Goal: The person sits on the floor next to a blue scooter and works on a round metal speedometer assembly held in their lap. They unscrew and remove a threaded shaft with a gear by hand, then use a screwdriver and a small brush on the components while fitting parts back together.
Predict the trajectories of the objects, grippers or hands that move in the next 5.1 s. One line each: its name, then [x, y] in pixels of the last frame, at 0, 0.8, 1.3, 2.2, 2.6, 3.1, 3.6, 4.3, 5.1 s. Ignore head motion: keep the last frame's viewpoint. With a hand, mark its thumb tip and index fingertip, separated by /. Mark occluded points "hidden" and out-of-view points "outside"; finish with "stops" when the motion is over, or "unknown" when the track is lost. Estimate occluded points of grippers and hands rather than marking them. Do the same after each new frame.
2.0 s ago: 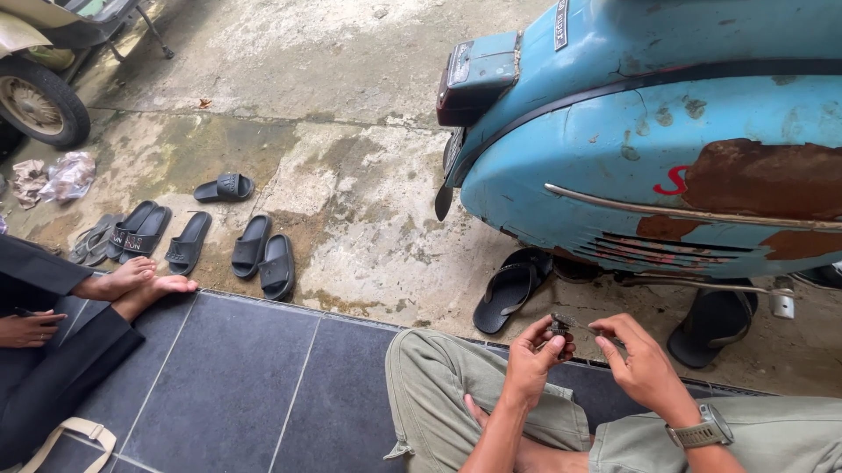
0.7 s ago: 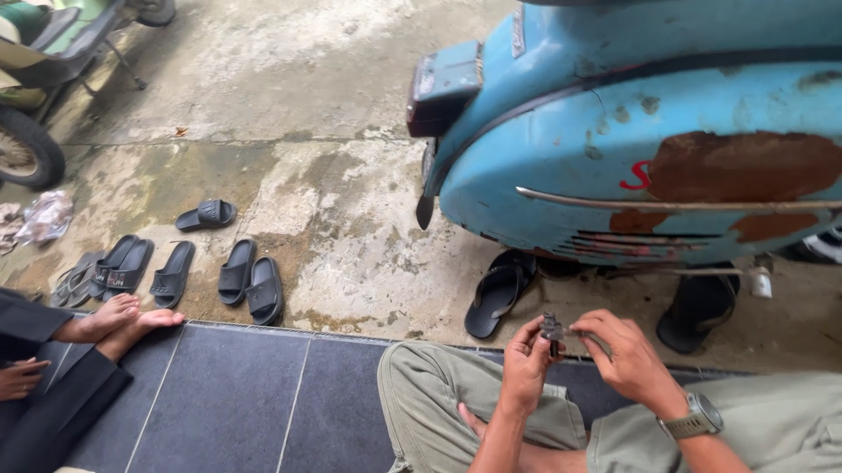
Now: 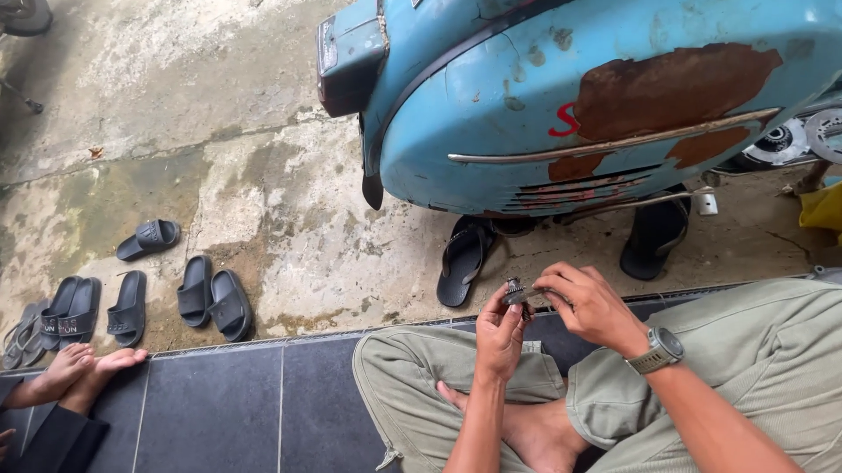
small brush with blue-tipped handle: [553, 289] [553, 275] [544, 282] [549, 278] [553, 270] [550, 278] [544, 282] [539, 284] [543, 275]
left hand: [518, 303]/[511, 281] [515, 303]/[500, 272] [510, 299]/[492, 267] [506, 299]/[494, 267] [508, 300]/[495, 269] [507, 301]/[492, 267] [509, 301]/[497, 266] [496, 295]/[497, 271] [494, 298]/[495, 275]
right hand: [546, 292]/[539, 291] [556, 280]/[549, 276] [550, 283]/[542, 280] [550, 282]/[543, 278] [554, 277]/[549, 275] [552, 279]/[546, 275] [544, 286]/[536, 284] [543, 285]/[532, 286] [547, 278]/[533, 275]

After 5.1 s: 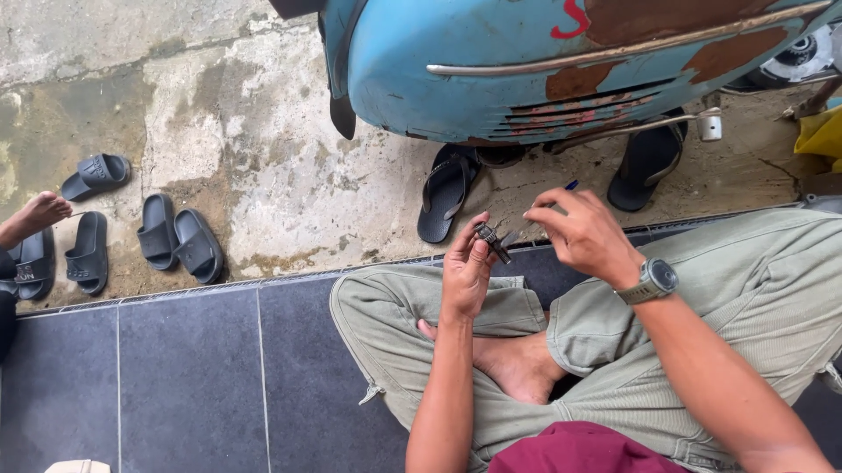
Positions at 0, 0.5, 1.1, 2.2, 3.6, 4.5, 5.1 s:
threaded metal shaft with gear: [492, 242] [489, 240] [487, 242] [487, 238] [490, 241] [512, 252] [515, 255]
small brush with blue-tipped handle: [537, 215] [523, 230] [536, 216] [533, 222] [531, 229] [553, 229] [554, 237]
left hand: [483, 241]/[484, 216] [478, 240]/[480, 213] [473, 240]/[478, 212] [472, 238]/[478, 208] [472, 239]/[479, 215] [498, 256]/[505, 229] [499, 258]/[504, 232]
right hand: [541, 219]/[526, 216] [531, 231]/[513, 228] [541, 218]/[528, 216] [538, 226]/[526, 225] [539, 227]/[527, 229] [559, 245]/[541, 231] [557, 246]/[538, 235]

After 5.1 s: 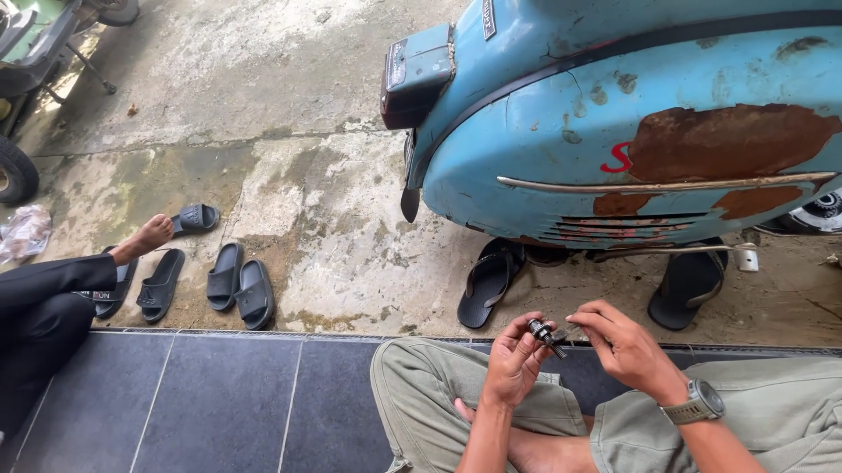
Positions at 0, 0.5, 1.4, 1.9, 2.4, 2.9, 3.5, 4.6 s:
left hand: [530, 336]/[537, 314] [533, 338]/[535, 310] [527, 330]/[536, 319] [526, 332]/[535, 319] [529, 335]/[540, 317] [531, 335]/[540, 323] [530, 336]/[539, 324] [528, 345]/[540, 331]

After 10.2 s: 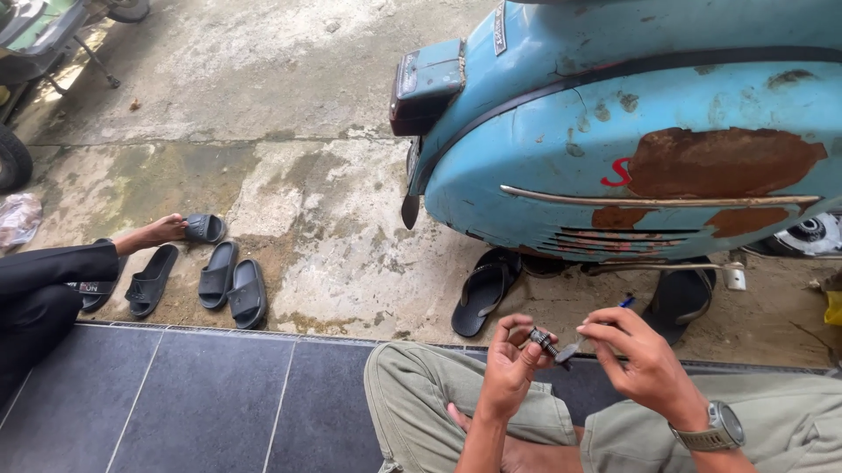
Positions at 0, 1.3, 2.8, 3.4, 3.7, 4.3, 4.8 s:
threaded metal shaft with gear: [547, 347] [545, 319] [537, 313] [532, 323] [537, 318] stops
small brush with blue-tipped handle: [593, 328] [609, 306] [613, 300] [611, 299] [605, 299] [597, 303] [594, 310]
left hand: [535, 346]/[525, 324] [534, 325]/[528, 291] [520, 315]/[522, 281] [520, 319]/[515, 285] stops
right hand: [594, 341]/[582, 325] [614, 321]/[599, 309] [612, 312]/[602, 299] [607, 305]/[597, 302] [600, 310]/[588, 308] [594, 317]/[581, 316] [599, 324]/[587, 312]

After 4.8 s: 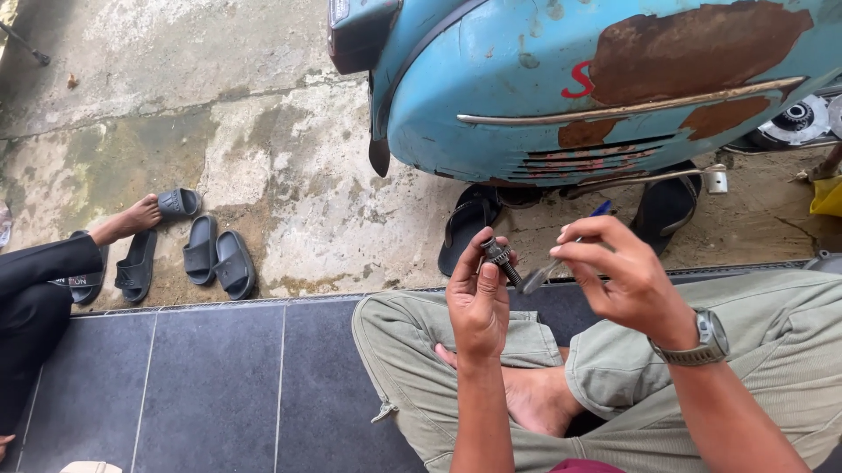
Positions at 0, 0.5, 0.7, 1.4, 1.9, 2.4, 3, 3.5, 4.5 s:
threaded metal shaft with gear: [501, 261] [510, 265] [513, 270] [514, 276] [519, 276] [517, 273] [514, 275] [512, 277] [537, 265]
small brush with blue-tipped handle: [566, 247] [575, 235] [557, 256] [556, 252] [564, 248] [561, 246] [565, 248] [564, 250] [580, 269]
left hand: [494, 269]/[488, 234] [506, 271]/[496, 236] [504, 274]/[489, 238] [505, 274]/[500, 245] [508, 274]/[506, 243] [509, 272]/[505, 240] [510, 276]/[504, 242] [501, 277]/[499, 242] [513, 264]/[511, 255]
right hand: [573, 260]/[558, 250] [578, 256]/[560, 244] [568, 271]/[550, 258] [562, 268]/[549, 255] [567, 265]/[555, 250] [567, 261]/[553, 246] [571, 261]/[557, 246] [573, 260]/[561, 246] [537, 282]/[540, 256]

